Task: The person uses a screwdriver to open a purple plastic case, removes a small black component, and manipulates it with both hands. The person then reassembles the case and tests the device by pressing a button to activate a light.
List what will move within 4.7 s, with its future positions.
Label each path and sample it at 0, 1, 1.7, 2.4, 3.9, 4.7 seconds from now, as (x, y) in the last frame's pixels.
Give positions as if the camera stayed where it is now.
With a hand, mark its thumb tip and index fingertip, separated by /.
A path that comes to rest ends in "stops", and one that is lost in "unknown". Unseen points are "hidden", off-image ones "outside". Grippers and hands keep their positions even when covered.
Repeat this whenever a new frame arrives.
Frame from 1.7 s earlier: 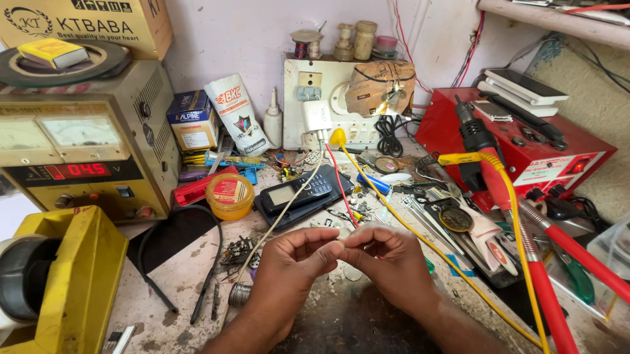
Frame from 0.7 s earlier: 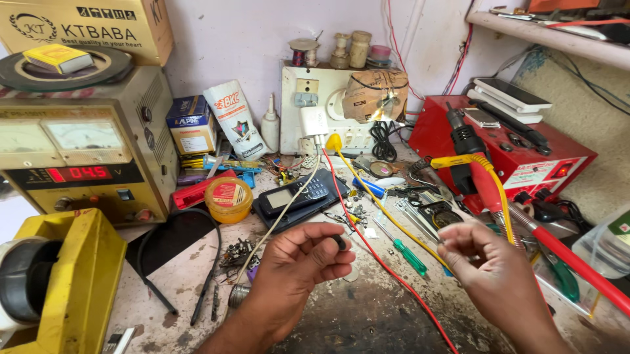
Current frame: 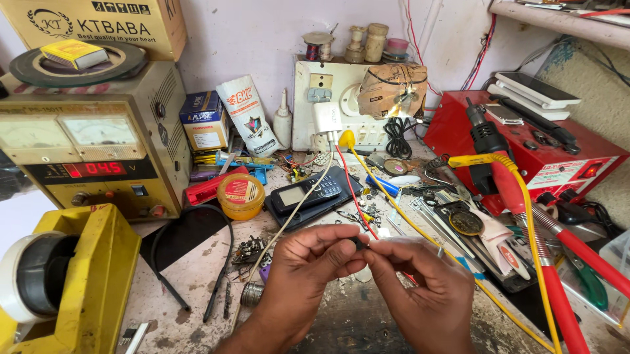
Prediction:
right hand: (373, 259)/(375, 241) (373, 259)/(374, 245) (377, 256)/(378, 241) (375, 259)/(377, 245) (380, 257)/(381, 243) (386, 254)/(387, 237)

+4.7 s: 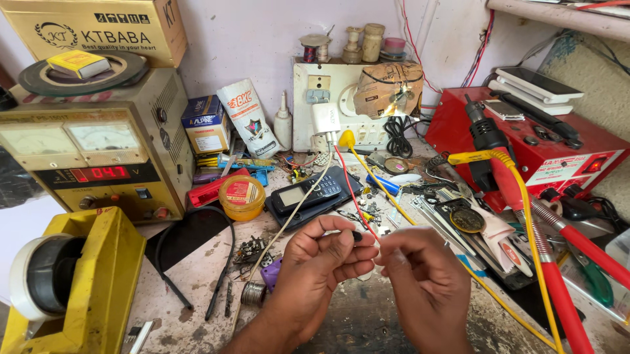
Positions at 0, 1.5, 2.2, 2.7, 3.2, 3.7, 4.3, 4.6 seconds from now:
small black component: (356, 236) (371, 250) stops
left hand: (346, 234)/(353, 231) (367, 260)/(370, 244) stops
right hand: (383, 251)/(383, 234) (383, 259)/(384, 244) (384, 262)/(386, 243) (381, 265)/(381, 250) (383, 263)/(386, 248) (385, 262)/(385, 248) stops

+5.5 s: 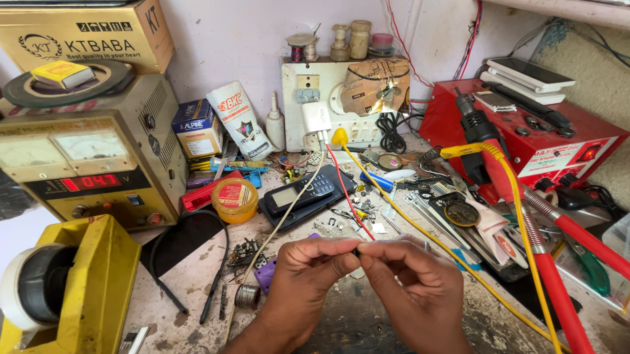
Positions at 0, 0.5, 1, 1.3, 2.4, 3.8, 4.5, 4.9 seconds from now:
left hand: (353, 260)/(358, 244) (352, 259)/(355, 244) (352, 259)/(357, 244) (352, 259)/(355, 245) (347, 245)/(355, 250) (344, 262)/(346, 248) (344, 265)/(346, 252) (347, 268)/(346, 253)

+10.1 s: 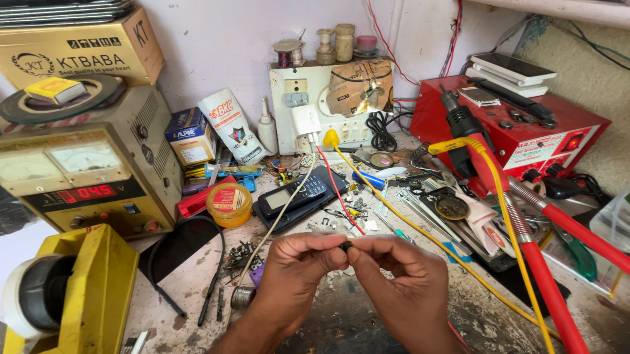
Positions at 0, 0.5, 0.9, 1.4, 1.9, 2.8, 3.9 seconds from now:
left hand: (339, 255)/(341, 241) (335, 248)/(345, 237) (345, 254)/(350, 244) (327, 239)/(332, 228) (335, 247)/(341, 230) (331, 242)/(338, 228) (336, 242)/(341, 226)
right hand: (354, 257)/(356, 244) (363, 250)/(363, 235) (361, 245)/(362, 234) (359, 248)/(356, 234) (355, 253)/(353, 236) (355, 253)/(355, 239) (361, 250)/(360, 240)

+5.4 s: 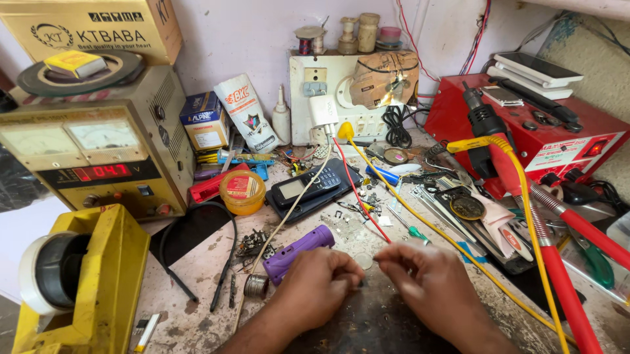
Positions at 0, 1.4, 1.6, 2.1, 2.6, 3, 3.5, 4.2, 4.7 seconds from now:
right hand: (378, 265)/(378, 255) (368, 284)/(365, 280) (366, 283)/(363, 279) (364, 284)/(361, 279) (364, 284)/(362, 280) (363, 289)/(360, 285) stops

